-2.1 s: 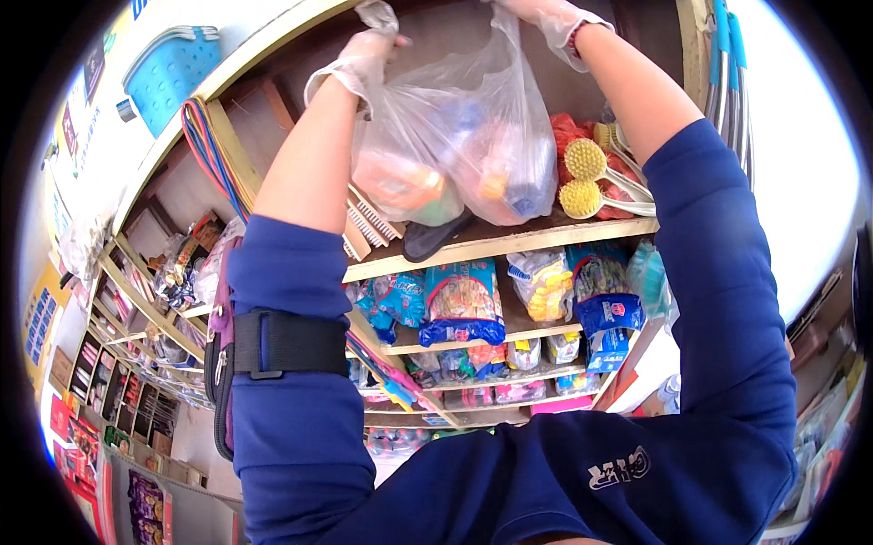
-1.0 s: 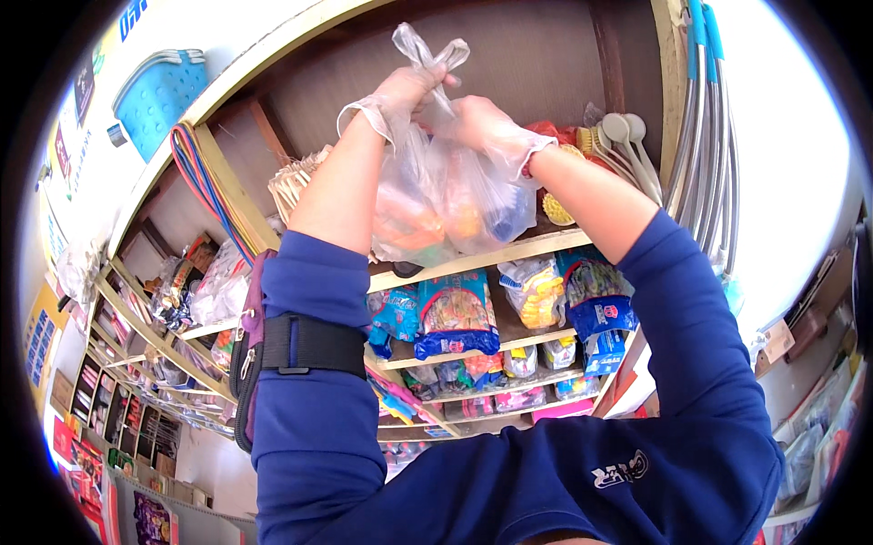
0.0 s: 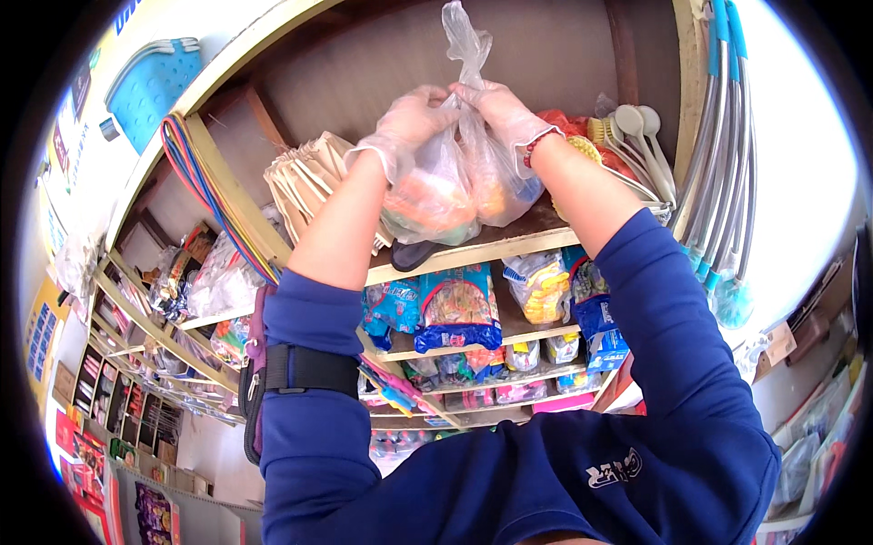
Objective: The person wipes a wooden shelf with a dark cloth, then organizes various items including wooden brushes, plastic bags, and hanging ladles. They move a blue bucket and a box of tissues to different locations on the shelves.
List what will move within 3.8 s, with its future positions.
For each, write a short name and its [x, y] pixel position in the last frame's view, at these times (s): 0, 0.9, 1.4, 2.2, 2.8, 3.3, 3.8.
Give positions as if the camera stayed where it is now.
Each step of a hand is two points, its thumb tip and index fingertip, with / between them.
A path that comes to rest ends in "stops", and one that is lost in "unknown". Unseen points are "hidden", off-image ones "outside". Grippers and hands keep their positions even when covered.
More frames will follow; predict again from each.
clear plastic bag of colorful items: [458, 180] [472, 181] [481, 179] [474, 184] [471, 188] [464, 185] [465, 180]
left hand: [462, 106]/[446, 96] [489, 125]/[485, 109] [497, 106]/[498, 109] [463, 101]/[467, 111] [459, 92]/[467, 107] [465, 105]/[469, 108] [459, 109]/[463, 108]
right hand: [457, 86]/[448, 91] [462, 93]/[471, 95] [456, 100]/[460, 87] [469, 124]/[476, 118] [457, 115]/[454, 124] [460, 116]/[477, 88] [458, 131]/[456, 123]

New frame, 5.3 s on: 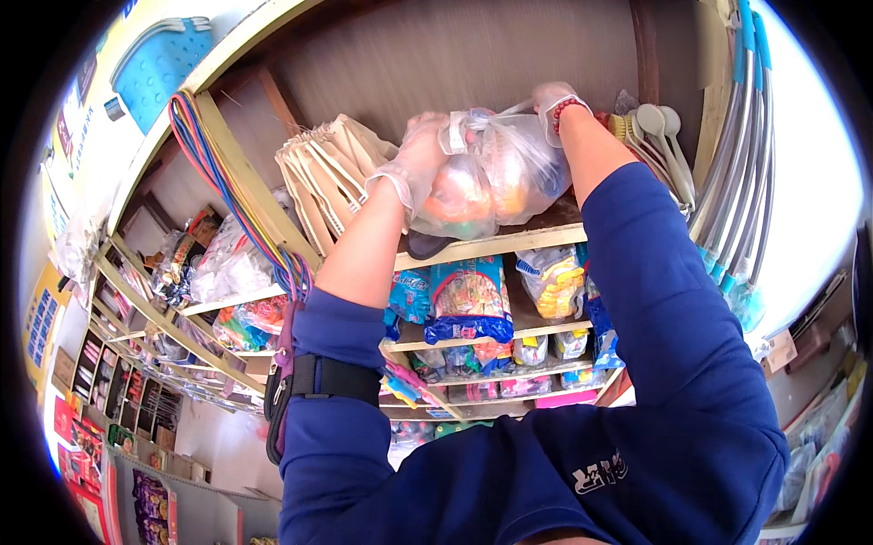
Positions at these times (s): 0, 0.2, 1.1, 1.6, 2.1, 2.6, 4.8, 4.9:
clear plastic bag of colorful items: [487, 174] [486, 166] [503, 171] [505, 178] [509, 177] [512, 177] [504, 86] [503, 83]
blue and dark gray cloth: [427, 245] [427, 245] [427, 245] [427, 245] hidden hidden [507, 204] [508, 204]
left hand: [468, 136]/[459, 134] [456, 107]/[451, 119] [495, 89]/[501, 114] [503, 115]/[488, 119] [487, 116]/[474, 107] [499, 126]/[488, 114] [503, 214]/[500, 199] [504, 218]/[501, 202]
right hand: [539, 109]/[541, 106] [519, 67]/[521, 75] [491, 91]/[491, 100] [498, 95]/[495, 95] [502, 116]/[498, 118] [500, 109]/[500, 118] [529, 28]/[533, 24] [526, 32]/[530, 28]

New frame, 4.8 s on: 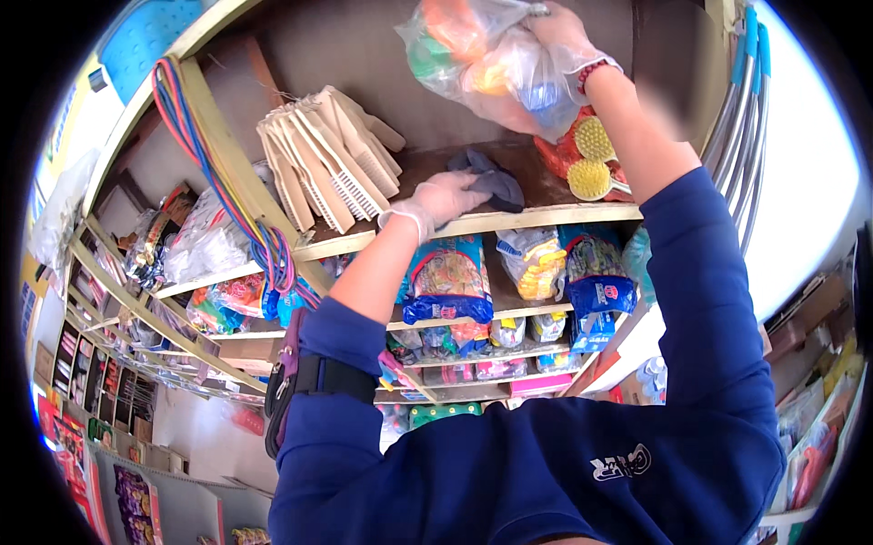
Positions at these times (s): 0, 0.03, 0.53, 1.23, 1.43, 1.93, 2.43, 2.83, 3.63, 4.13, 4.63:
clear plastic bag of colorful items: [491, 65] [491, 63] [476, 124] [502, 153] [464, 104] [480, 122] [470, 141] stops
blue and dark gray cloth: [488, 183] [489, 182] [443, 206] [456, 133] [479, 146] [494, 196] [458, 306] [418, 348] [392, 478] [392, 460] [397, 472]
left hand: [484, 193]/[480, 178] [484, 197]/[481, 181] [420, 219]/[423, 182] [452, 170]/[466, 138] [471, 172]/[486, 137] [493, 232]/[523, 202] [447, 310]/[454, 276] [402, 335]/[403, 316] [377, 463]/[374, 465] [380, 450]/[381, 454] [383, 463]/[384, 468]
right hand: [522, 11]/[526, 8] [519, 15]/[523, 12] [477, 72]/[473, 58] [475, 91]/[472, 84] [471, 89]/[474, 83] [486, 90]/[484, 79] [465, 92]/[460, 60] [484, 291]/[477, 286] [539, 311]/[539, 311] [554, 282]/[555, 273] [552, 348]/[556, 352]

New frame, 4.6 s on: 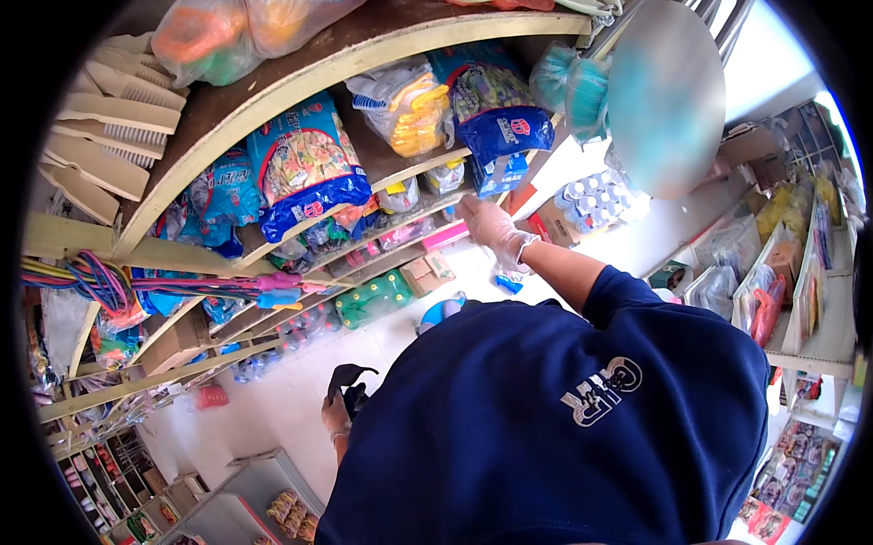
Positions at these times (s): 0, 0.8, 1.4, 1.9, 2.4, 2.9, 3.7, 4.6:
blue and dark gray cloth: [351, 388] [349, 360] [407, 166] [638, 119] hidden hidden hidden [689, 25]
left hand: [334, 389]/[337, 392] [334, 356]/[336, 357] [353, 180]/[379, 158] outside/[633, 1] [714, 97]/[724, 40] [663, 84]/[679, 9] [672, 90]/[674, 15] [644, 101]/[649, 62]
right hand: [457, 206]/[462, 208] [477, 208]/[480, 218] [402, 235]/[411, 225] [719, 146]/[670, 108] unknown

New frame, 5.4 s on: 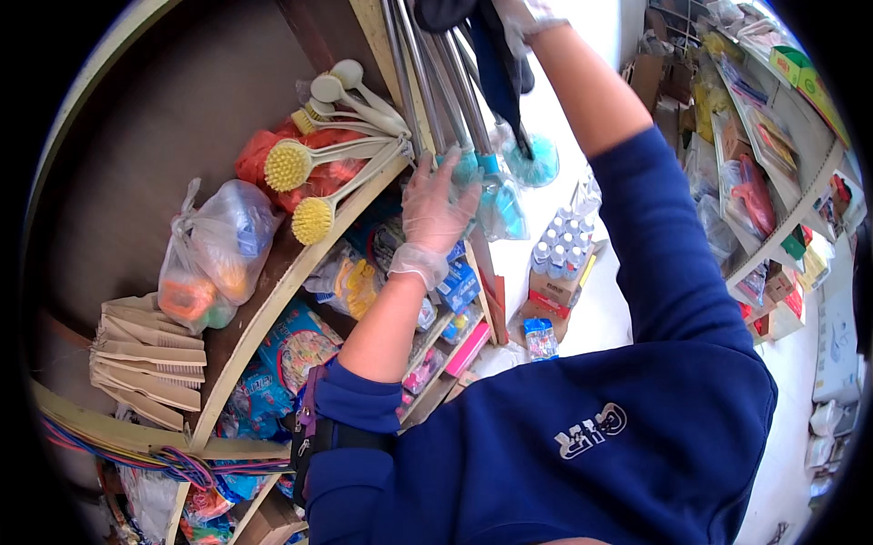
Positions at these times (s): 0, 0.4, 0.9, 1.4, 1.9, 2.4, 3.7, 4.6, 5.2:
blue and dark gray cloth: [484, 34] [482, 58] [492, 68] [487, 66] [486, 66] [488, 66] [507, 16] [468, 148] [499, 211]
bundle of cream brushes with yellow bristles: [334, 146] [334, 146] [332, 107] [319, 127] [291, 116] [298, 84] [302, 136] stops
teal brush with long metal handle: [426, 89] [426, 89] [426, 89] [426, 89] [426, 89] [426, 89] [426, 89] [415, 108] [418, 137]
left hand: [478, 188]/[458, 152] [412, 209]/[416, 191] [371, 146]/[368, 125] [393, 151]/[402, 108] [352, 99]/[363, 84] [301, 127]/[329, 110] [334, 153]/[332, 109] [418, 179]/[411, 150] [417, 240]/[389, 216]
right hand: outside [445, 5]/outside [477, 50]/[483, 40] [475, 42]/[480, 37] [480, 39]/[478, 39] [477, 41]/[478, 37] outside [477, 140]/[468, 130] [512, 203]/[502, 192]

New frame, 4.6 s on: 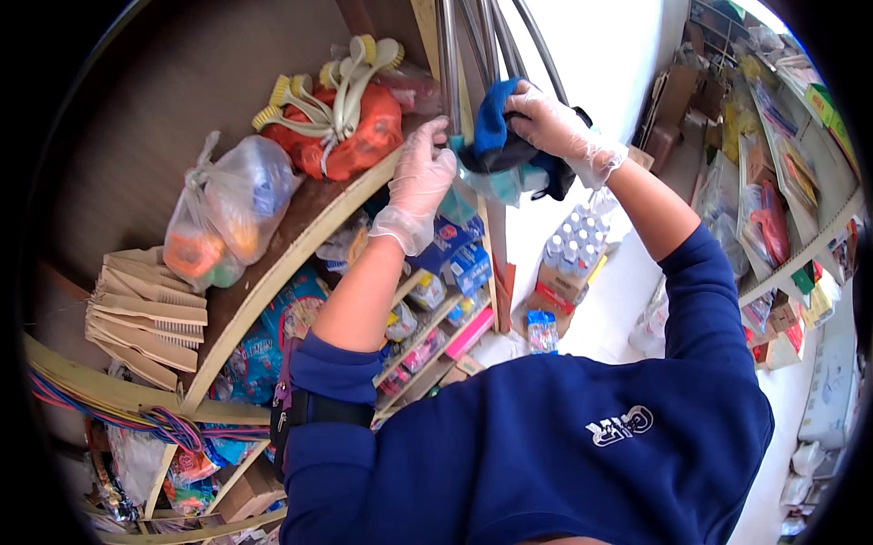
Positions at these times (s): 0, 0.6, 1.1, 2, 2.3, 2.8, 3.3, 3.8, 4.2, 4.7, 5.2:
blue and dark gray cloth: [501, 129] [526, 198] [559, 211] [531, 212] [458, 193] [495, 235] [453, 219] [519, 268] [445, 262] [385, 315] [388, 239]
teal brush with long metal handle: [452, 82] [452, 112] [452, 112] [453, 125] [456, 112] [459, 127] [458, 125] [458, 123] [446, 122] [438, 122] [448, 124]
left hand: [445, 155]/[441, 124] [438, 217]/[412, 189] [429, 193]/[408, 180] [428, 195]/[439, 179] [443, 200]/[451, 179] [424, 195]/[454, 181] [423, 194]/[459, 183] [427, 198]/[449, 178] [401, 273]/[433, 264] [368, 295]/[391, 270] [396, 228]/[365, 173]
right hand: [511, 123]/[503, 112] [539, 191]/[531, 178] [565, 194]/[562, 175] [534, 194]/[520, 176] [445, 213]/[451, 182] [514, 253]/[498, 237] [453, 238]/[446, 217] [513, 261]/[506, 243] [443, 284]/[427, 256] [413, 175]/[459, 117] [445, 171]/[452, 131]

